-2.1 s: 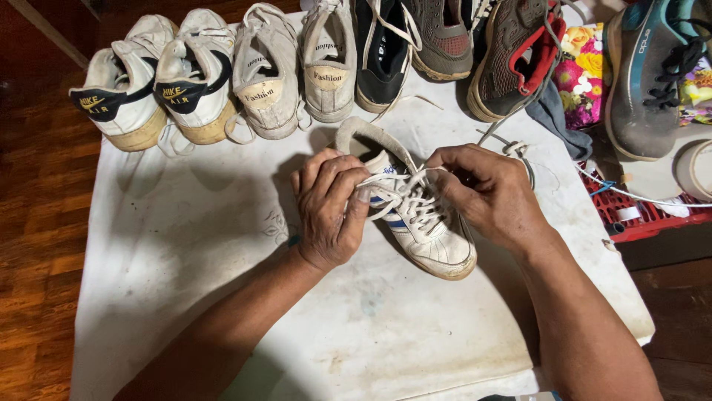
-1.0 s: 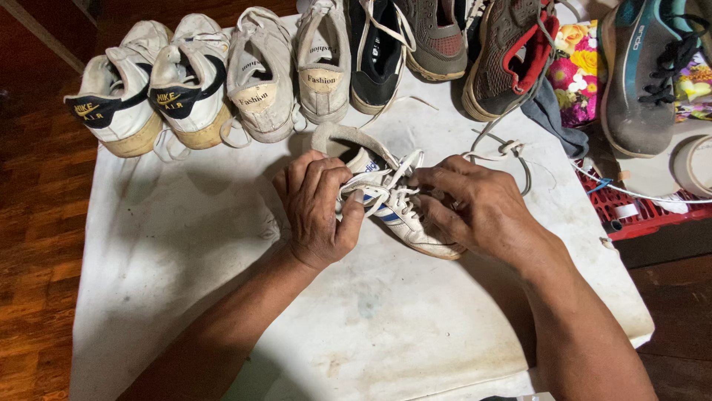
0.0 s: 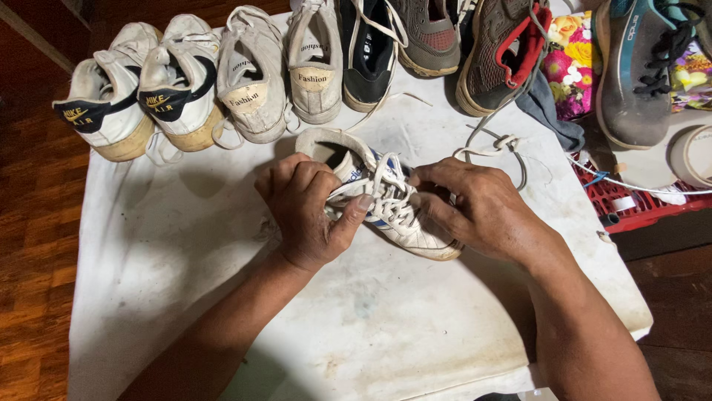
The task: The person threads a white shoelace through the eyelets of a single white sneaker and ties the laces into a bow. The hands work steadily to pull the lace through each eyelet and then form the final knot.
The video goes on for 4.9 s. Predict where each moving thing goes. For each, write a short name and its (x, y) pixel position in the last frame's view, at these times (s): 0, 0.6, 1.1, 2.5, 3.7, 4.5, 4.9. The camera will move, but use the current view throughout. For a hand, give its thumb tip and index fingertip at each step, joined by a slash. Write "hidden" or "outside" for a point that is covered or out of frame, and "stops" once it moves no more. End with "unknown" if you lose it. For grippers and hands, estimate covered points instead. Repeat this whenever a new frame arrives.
white shoelace: (385, 193) (380, 201) (378, 204) (372, 203) (387, 195) (388, 197) (396, 194)
left hand: (372, 199)/(339, 189) (340, 199)/(345, 171) (338, 195)/(349, 168) (341, 195)/(353, 160) (345, 193)/(357, 159) (342, 192)/(353, 161) (371, 199)/(360, 176)
right hand: (423, 201)/(416, 176) (430, 198)/(419, 173) (427, 203)/(427, 175) (403, 190)/(407, 156) (425, 162)/(417, 175) (427, 164)/(419, 177) (432, 158)/(423, 168)

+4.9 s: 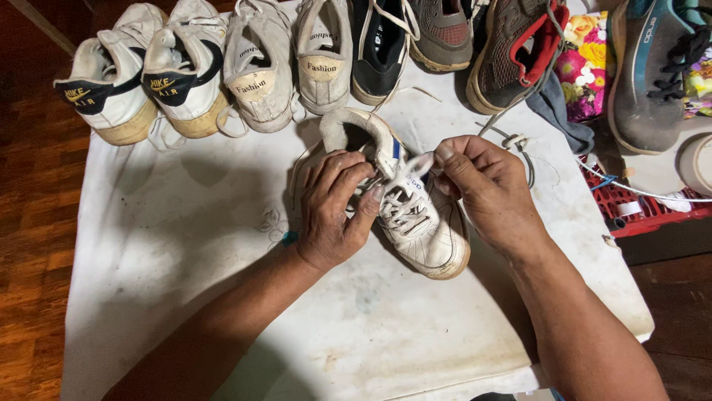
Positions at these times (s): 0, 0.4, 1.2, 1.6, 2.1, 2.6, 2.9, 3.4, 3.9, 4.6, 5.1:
white sneaker with blue stripes: (400, 196) (398, 194) (399, 193) (398, 206) (399, 208) (403, 205) (408, 201) (410, 205) (407, 205) (414, 209) (419, 213)
white shoelace: (405, 186) (400, 186) (404, 187) (407, 194) (405, 192) (409, 193) (414, 194) (415, 192) (411, 204) (410, 189) (407, 218)
left hand: (380, 189)/(370, 166) (372, 188)/(369, 164) (406, 203)/(370, 192) (390, 209)/(367, 200) (387, 208)/(381, 195) (412, 218)/(387, 190) (413, 211)/(402, 197) (417, 225)/(405, 205) (413, 213)/(396, 203) (394, 203)/(401, 206) (400, 194)/(396, 214)
right hand: (444, 150)/(433, 160) (433, 160)/(420, 159) (440, 150)/(440, 184) (455, 152)/(467, 176) (465, 141)/(448, 165) (460, 173)/(446, 193) (455, 168)/(449, 196) (450, 158)/(454, 180) (422, 179)/(431, 193) (464, 131)/(459, 135) (423, 235)/(410, 156)

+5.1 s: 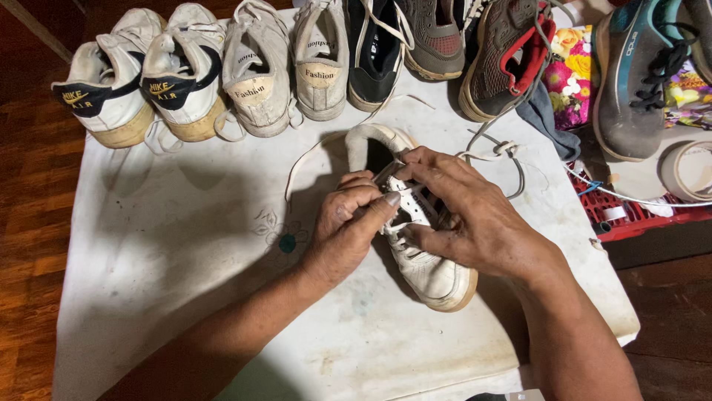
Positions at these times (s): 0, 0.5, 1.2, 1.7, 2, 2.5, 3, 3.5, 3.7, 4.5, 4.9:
white sneaker with blue stripes: (413, 218) (387, 198) (383, 195) (382, 193) (380, 195) (379, 193) (378, 194) (378, 194) (379, 194) (384, 195) (385, 194)
white shoelace: (400, 223) (400, 195) (392, 180) (393, 177) (395, 178) (390, 175) (389, 178) (397, 191) (397, 192) (391, 189) (401, 185)
left hand: (394, 200)/(390, 219) (383, 195)/(379, 177) (381, 190)/(371, 180) (382, 189)/(372, 177) (381, 184)/(369, 175) (381, 186)/(367, 178) (380, 187)/(367, 176) (383, 188)/(368, 177) (384, 187)/(368, 177) (378, 195)/(367, 181) (381, 194)/(367, 182)
right hand: (416, 239)/(404, 163) (412, 192)/(410, 167) (410, 217)/(398, 189) (410, 213)/(410, 191) (417, 189)/(416, 191) (419, 215)/(403, 175) (412, 216)/(412, 174) (394, 253)/(400, 246) (394, 286)/(392, 266) (418, 207)/(411, 181) (434, 178)/(432, 155)

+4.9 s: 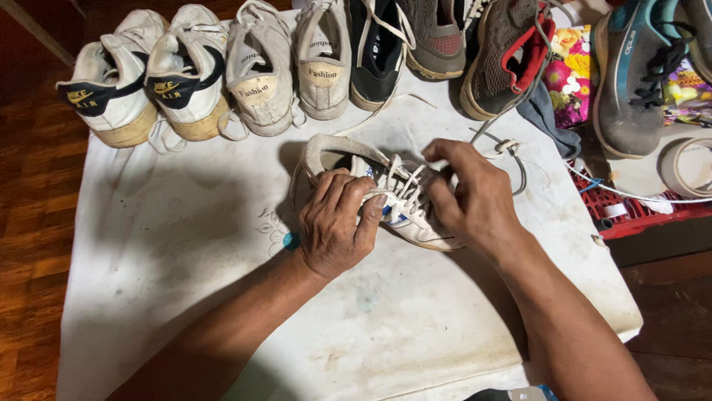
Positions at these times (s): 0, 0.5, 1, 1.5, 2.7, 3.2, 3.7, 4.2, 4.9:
white shoelace: (403, 187) (395, 189) (413, 187) (416, 190) (401, 190) (400, 183) (415, 190) (412, 192) (419, 190)
left hand: (384, 195)/(370, 183) (382, 197)/(369, 183) (381, 198)/(369, 187) (382, 199)/(370, 184) (392, 202)/(366, 193) (389, 206)/(368, 169) (368, 214)/(405, 192) (392, 213)/(404, 202) (399, 213)/(398, 199)
right hand: (435, 180)/(432, 157) (424, 211)/(404, 186) (470, 152)/(465, 154) (467, 137)/(477, 135) (445, 200)/(429, 170) (421, 209)/(416, 181) (399, 255)/(402, 236) (458, 193)/(449, 164) (456, 170)/(466, 145)

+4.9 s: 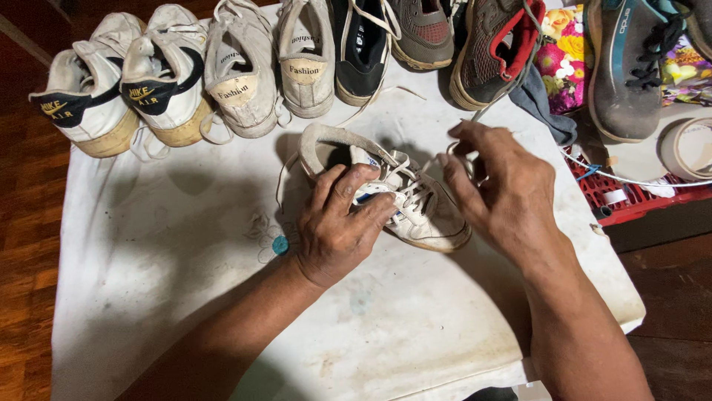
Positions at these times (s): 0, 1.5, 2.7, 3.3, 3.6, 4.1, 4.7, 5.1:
white sneaker with blue stripes: (386, 192) (363, 184) stops
white shoelace: (409, 183) (385, 171) (393, 176) (382, 167) (380, 169) (392, 176) (394, 180) (408, 187)
left hand: (390, 207)/(387, 194) (382, 200)/(373, 180) (384, 199)/(373, 179) (378, 202)/(374, 180) (382, 204)/(375, 180) (385, 201)/(374, 180) (383, 204)/(376, 181) (368, 198)/(376, 177)
right hand: (448, 160)/(458, 133) (412, 189)/(403, 186) (416, 239)/(404, 231) (394, 204)/(405, 181) (404, 205)/(407, 173) (407, 246)/(404, 231) (428, 213)/(423, 197) (443, 199)/(429, 203)

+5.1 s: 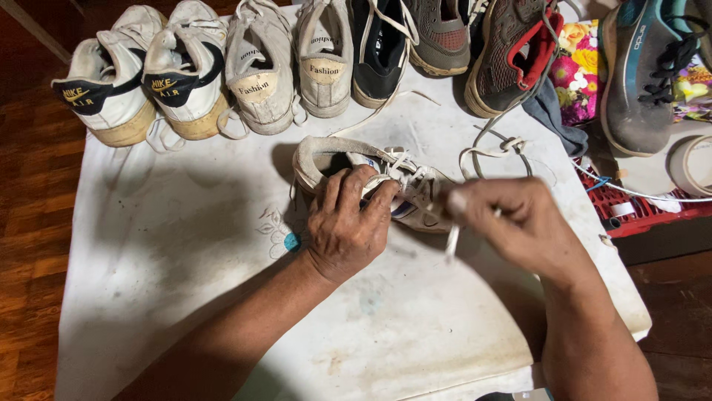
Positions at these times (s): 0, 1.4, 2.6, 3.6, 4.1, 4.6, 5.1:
white sneaker with blue stripes: (380, 185) (387, 194) (386, 199) (393, 197) (393, 195) (378, 185) (377, 185)
white shoelace: (423, 192) (401, 198) (409, 199) (411, 197) (413, 199) (398, 183) (400, 176)
left hand: (381, 201)/(392, 181) (380, 198)/(390, 180) (374, 210)/(382, 191) (392, 212)/(386, 188) (391, 210)/(391, 181) (389, 195)/(371, 166) (392, 197)/(382, 190)
right hand: (457, 205)/(443, 208) (419, 211)/(412, 189) (454, 166)/(464, 140) (435, 175)/(429, 190) (454, 160)/(464, 159) (418, 200)/(428, 191) (418, 204)/(426, 189)

